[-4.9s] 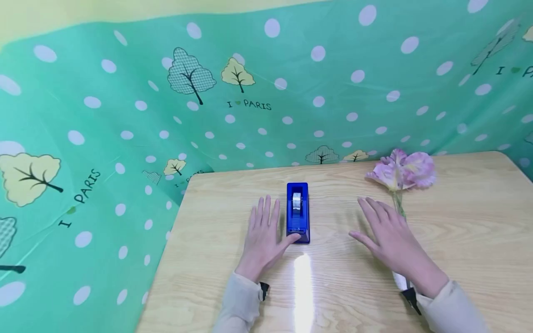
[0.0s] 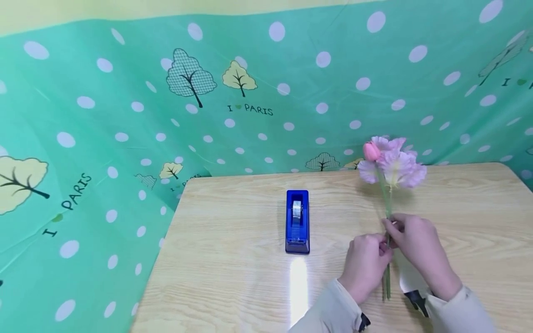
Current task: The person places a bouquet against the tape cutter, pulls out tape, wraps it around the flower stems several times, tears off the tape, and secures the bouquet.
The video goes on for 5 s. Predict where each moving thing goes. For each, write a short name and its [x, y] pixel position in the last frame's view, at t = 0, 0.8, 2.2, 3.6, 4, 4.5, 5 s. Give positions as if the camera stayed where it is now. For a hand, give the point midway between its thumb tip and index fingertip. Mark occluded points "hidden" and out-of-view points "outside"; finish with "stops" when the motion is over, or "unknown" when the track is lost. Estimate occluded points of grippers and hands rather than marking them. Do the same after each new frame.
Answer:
pink artificial flower bouquet: [390, 172] [354, 169] [267, 223] [253, 235] [251, 244] stops
left hand: [393, 251] [360, 231] [303, 247] [279, 242] [282, 249] stops
right hand: [384, 225] [362, 225] [325, 260] [310, 253] [310, 253] [310, 253] [306, 237]

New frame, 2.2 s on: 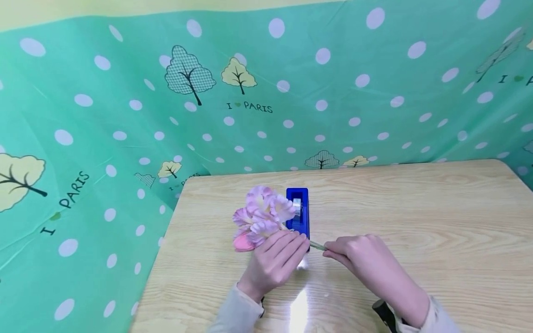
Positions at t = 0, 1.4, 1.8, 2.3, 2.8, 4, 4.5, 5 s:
pink artificial flower bouquet: [266, 220] [253, 232] [251, 242] stops
left hand: [303, 244] [279, 240] [281, 247] stops
right hand: [325, 256] [309, 250] [310, 251] [310, 251] [306, 234] [294, 231] [292, 228] [292, 234]

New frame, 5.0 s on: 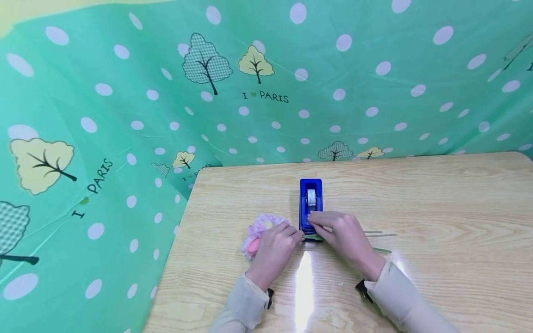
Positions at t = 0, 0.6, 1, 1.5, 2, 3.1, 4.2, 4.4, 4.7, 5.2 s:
right hand: [308, 224] [306, 238] [306, 241] [304, 245] [305, 242] [307, 241] [310, 243] stops

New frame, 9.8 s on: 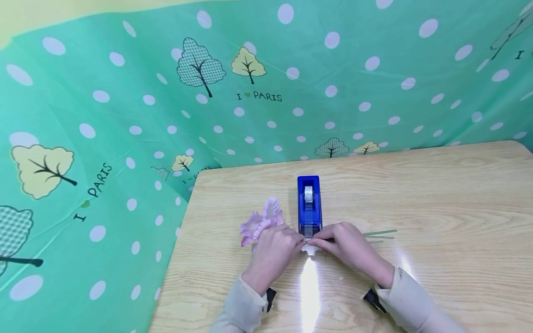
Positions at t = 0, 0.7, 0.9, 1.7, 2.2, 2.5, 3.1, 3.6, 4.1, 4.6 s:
pink artificial flower bouquet: [264, 225] [266, 228] [266, 228] [264, 229] [262, 232] [261, 235] [261, 234] [264, 236] [266, 229] [269, 230]

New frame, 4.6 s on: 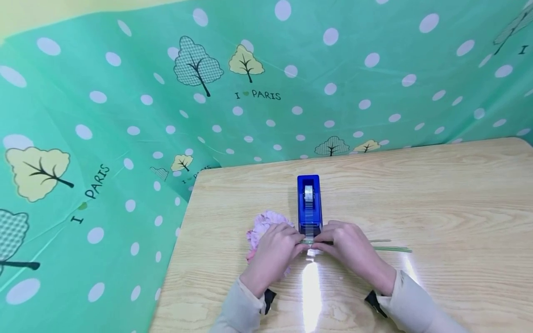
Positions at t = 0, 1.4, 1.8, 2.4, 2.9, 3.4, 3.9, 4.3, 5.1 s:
pink artificial flower bouquet: [268, 230] [264, 230] [264, 231] [265, 231] [265, 231] [267, 234] [266, 232] [269, 231] [270, 217]
left hand: [304, 245] [303, 247] [303, 249] [304, 248] [304, 248] [307, 253] [309, 248] [313, 245] [318, 228]
right hand: [310, 248] [306, 238] [306, 237] [305, 235] [305, 236] [308, 241] [310, 238] [316, 231] [334, 202]

